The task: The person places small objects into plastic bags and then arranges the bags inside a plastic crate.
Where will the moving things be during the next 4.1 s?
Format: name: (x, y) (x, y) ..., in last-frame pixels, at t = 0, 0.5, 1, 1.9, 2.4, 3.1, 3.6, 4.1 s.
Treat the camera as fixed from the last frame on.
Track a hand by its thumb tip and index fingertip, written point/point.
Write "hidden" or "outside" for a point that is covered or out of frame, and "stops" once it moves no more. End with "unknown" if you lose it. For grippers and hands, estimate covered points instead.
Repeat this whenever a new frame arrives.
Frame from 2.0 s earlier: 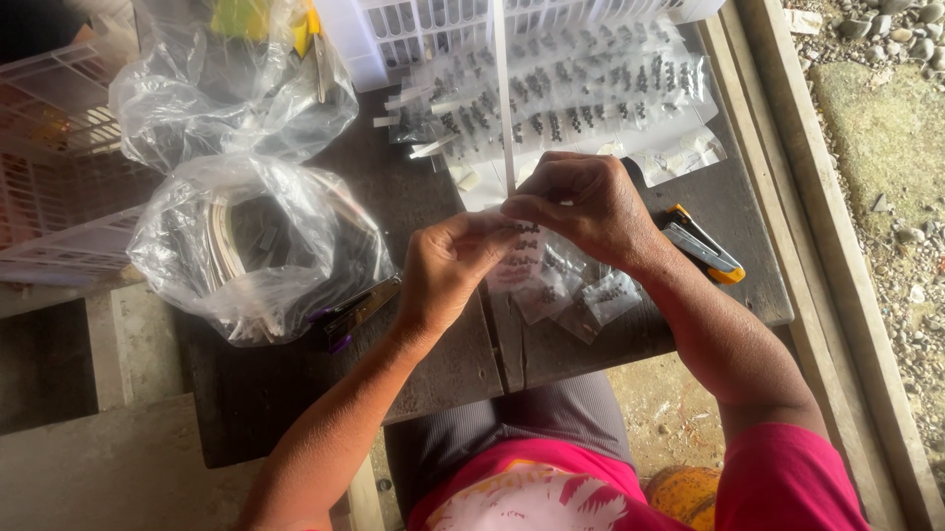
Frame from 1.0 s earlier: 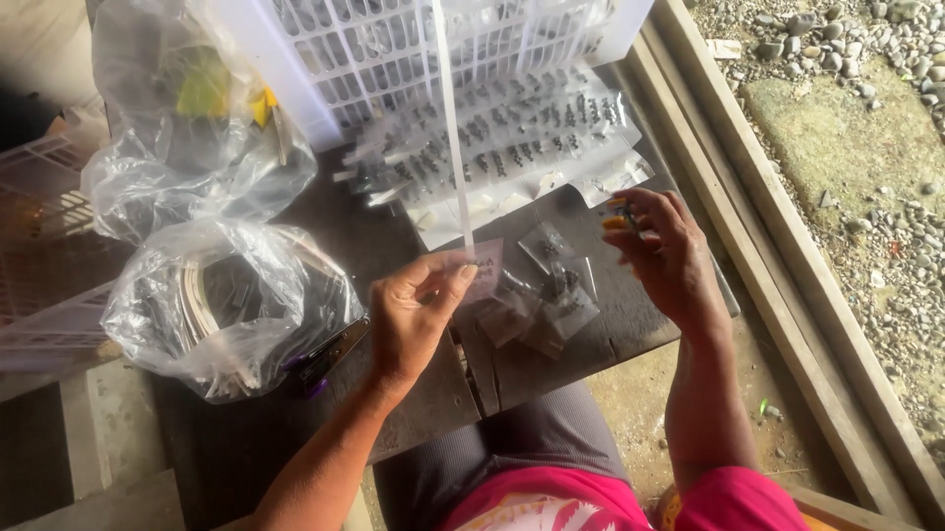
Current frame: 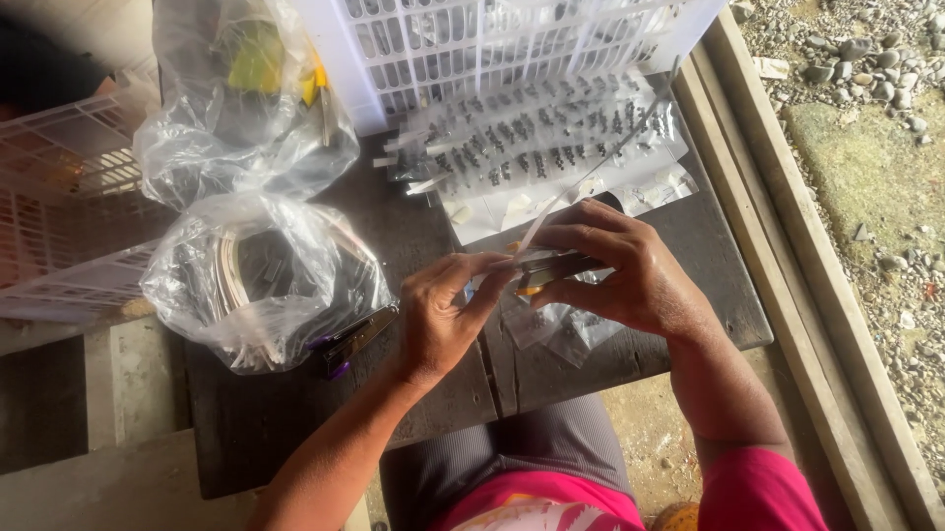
yellow and black stapler: (558, 270) (541, 267) (541, 268) (518, 267) (520, 266) (565, 264) (671, 262) (680, 279)
long white strip with small packets attached: (521, 249) (519, 249) (518, 250) (520, 253) (523, 253) (514, 247) (473, 229) (469, 228)
left hand: (515, 270)/(514, 259) (510, 271)/(510, 260) (516, 273)/(518, 264) (512, 272)/(511, 262) (514, 270)/(513, 261) (508, 271)/(511, 257) (483, 248)/(475, 242) (482, 253)/(478, 229)
right hand: (530, 298)/(526, 242) (520, 292)/(518, 253) (520, 297)/(520, 249) (508, 292)/(516, 269) (508, 288)/(519, 268) (550, 279)/(555, 236) (636, 267)/(681, 220) (567, 266)/(576, 256)

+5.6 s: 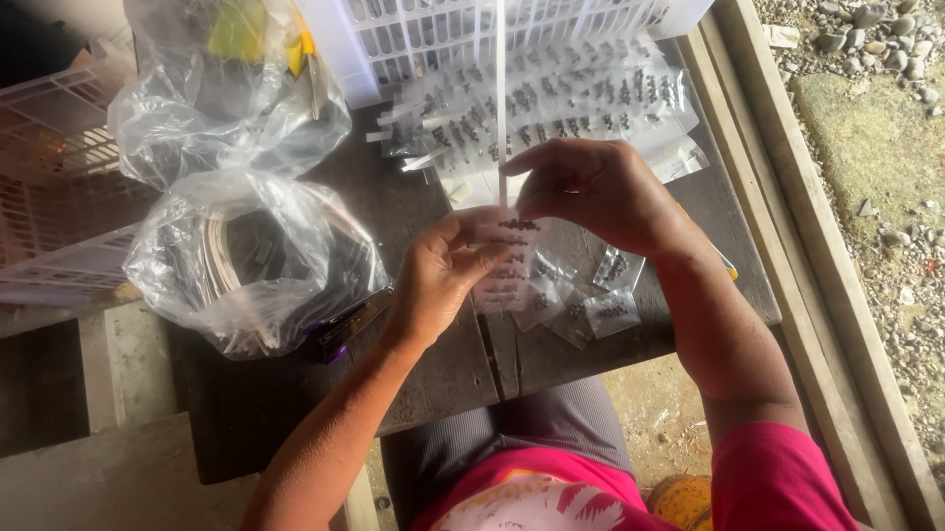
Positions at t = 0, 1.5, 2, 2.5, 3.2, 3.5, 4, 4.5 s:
yellow and black stapler: (727, 267) (727, 267) (727, 267) (727, 267) (689, 225) (664, 211) (563, 225) (543, 243)
left hand: (519, 246)/(510, 214) (507, 234)/(511, 235) (513, 246)/(511, 234) (509, 245)/(508, 234) (507, 232)/(507, 226) (509, 245)/(510, 236) (519, 249)/(524, 241) (512, 246)/(513, 238)
right hand: (519, 214)/(507, 171) (505, 221)/(513, 212) (498, 221)/(506, 215) (532, 196)/(526, 201) (655, 251)/(697, 205) (641, 234)/(654, 195) (534, 259)/(532, 203) (514, 273)/(511, 220)

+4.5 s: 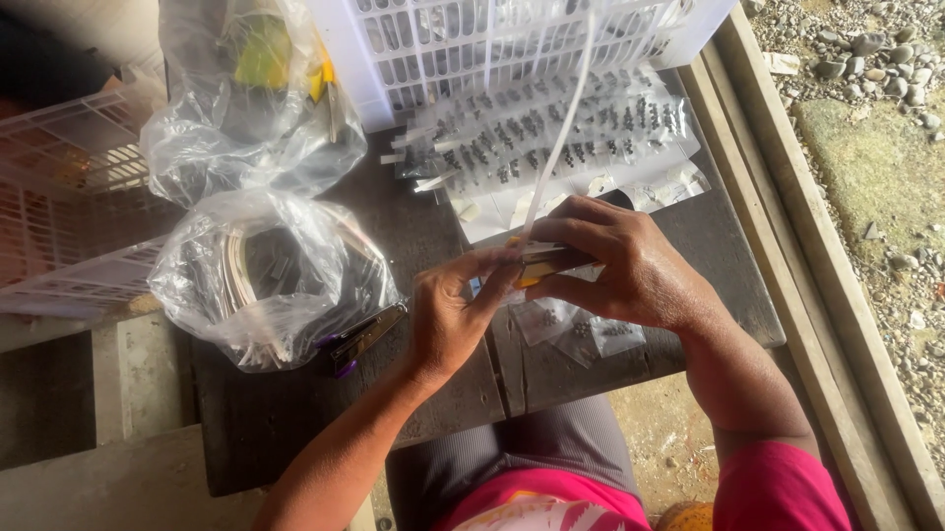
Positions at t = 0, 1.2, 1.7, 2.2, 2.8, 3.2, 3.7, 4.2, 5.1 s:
yellow and black stapler: (552, 263) (540, 263) (536, 263) (537, 262) (692, 238) (703, 262) stops
long white strip with small packets attached: (526, 239) (518, 247) (527, 247) (534, 248) (515, 241) (471, 218) stops
left hand: (521, 265)/(522, 257) (516, 265)/(520, 258) (514, 263)/(519, 255) (519, 268)/(524, 258) (518, 264)/(520, 252) (482, 237)/(481, 231) (474, 230)/(469, 218) stops
right hand: (523, 290)/(520, 240) (515, 284)/(516, 261) (510, 281)/(525, 263) (516, 277)/(528, 270) (664, 249)/(716, 206) (606, 153)/(630, 199) (527, 191)/(576, 198) (525, 197)/(577, 204) (525, 204)/(582, 216)

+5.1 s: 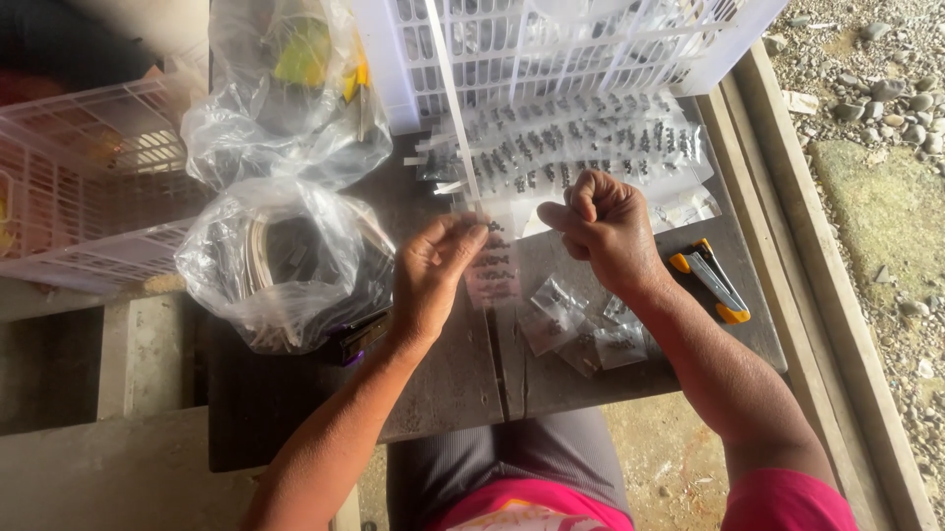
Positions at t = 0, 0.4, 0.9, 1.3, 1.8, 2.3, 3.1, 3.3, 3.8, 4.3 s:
long white strip with small packets attached: (480, 215) (480, 213) (475, 213) (476, 218) (467, 219) (459, 216) (461, 216) (461, 219) (479, 220) (494, 231)
left hand: (487, 231)/(485, 220) (486, 229)/(486, 216) (483, 225)/(483, 218) (483, 229)/(482, 221) (474, 230)/(472, 225) (465, 225)/(463, 221) (468, 227)/(466, 222) (470, 227)/(468, 221) (487, 245)/(485, 235) (500, 242)/(498, 231)
right hand: (539, 210)/(593, 225) (545, 207)/(599, 224) (545, 201)/(599, 213) (537, 208)/(594, 219) (539, 217)/(589, 222) (532, 220)/(583, 230) (539, 225)/(517, 204) (549, 217)/(514, 189) (532, 202)/(510, 216) (576, 265)/(570, 260)

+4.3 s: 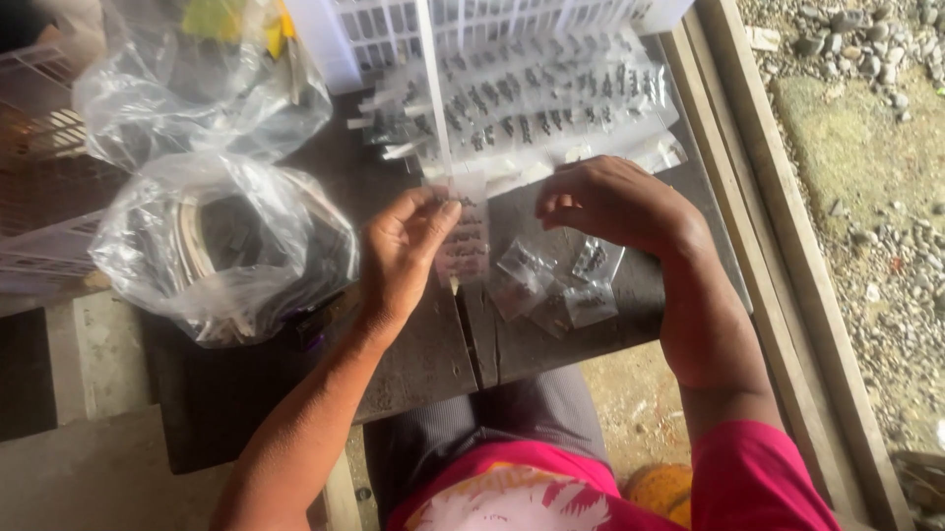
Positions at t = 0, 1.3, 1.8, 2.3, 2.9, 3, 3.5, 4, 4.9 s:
long white strip with small packets attached: (452, 192) (411, 174) (428, 180) (445, 187) (481, 197) (484, 198) (486, 202) (479, 205) (458, 204)
small clear packet of dark bits: (524, 264) (498, 219) (492, 208) (493, 200) (497, 200) (496, 202) (495, 209) (491, 216) (474, 214)
left hand: (459, 204)/(457, 192) (414, 181)/(413, 175) (434, 191)/(434, 189) (454, 204)/(452, 192) (492, 226)/(483, 221) (500, 225)/(487, 218) (484, 221)/(493, 231) (484, 221)/(484, 227) (458, 212)/(467, 217)
right hand: (543, 222)/(536, 217) (490, 236)/(476, 215) (493, 201)/(489, 191) (488, 192)/(486, 191) (502, 184)/(506, 178) (500, 185)/(505, 177) (491, 191)/(493, 182) (487, 200)/(486, 191) (493, 232)/(477, 207)

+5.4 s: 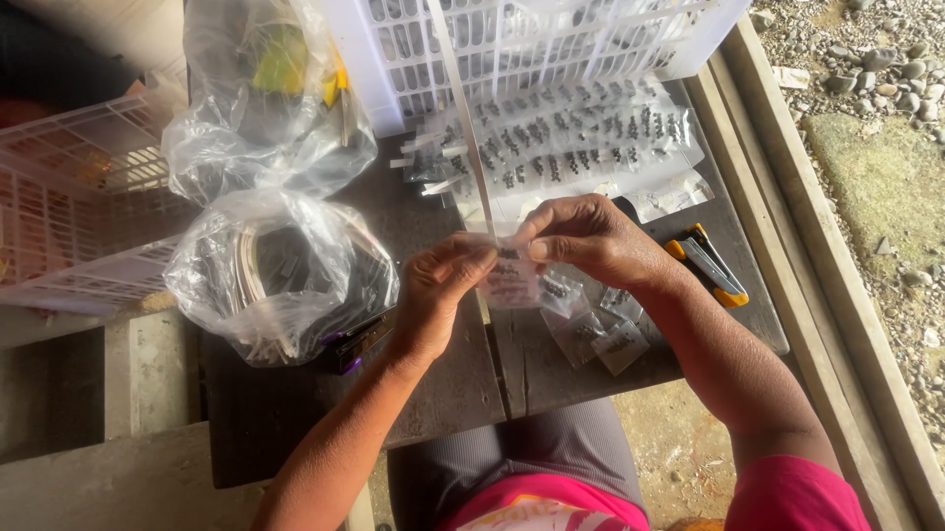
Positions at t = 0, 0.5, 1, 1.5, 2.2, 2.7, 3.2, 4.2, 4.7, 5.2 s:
yellow and black stapler: (709, 267) (709, 267) (709, 267) (709, 267) (709, 267) (715, 228) (582, 218) (538, 256) (532, 257) (528, 256)
long white strip with small packets attached: (495, 243) (491, 242) (501, 239) (503, 236) (503, 245) (510, 240) (510, 240) (515, 247) stops
left hand: (497, 252)/(502, 256) (498, 254)/(499, 249) (505, 257)/(506, 253) (492, 243)/(501, 244) (508, 254)/(503, 249) (518, 258)/(513, 250) (515, 263)/(511, 254) stops
right hand: (528, 254)/(518, 245) (529, 243)/(516, 242) (502, 236)/(507, 244) (498, 226)/(506, 239) (644, 203)/(648, 182) (692, 235)/(715, 219) (550, 246)/(542, 196) (518, 277)/(522, 257) (511, 276)/(528, 262) (510, 273)/(525, 266)

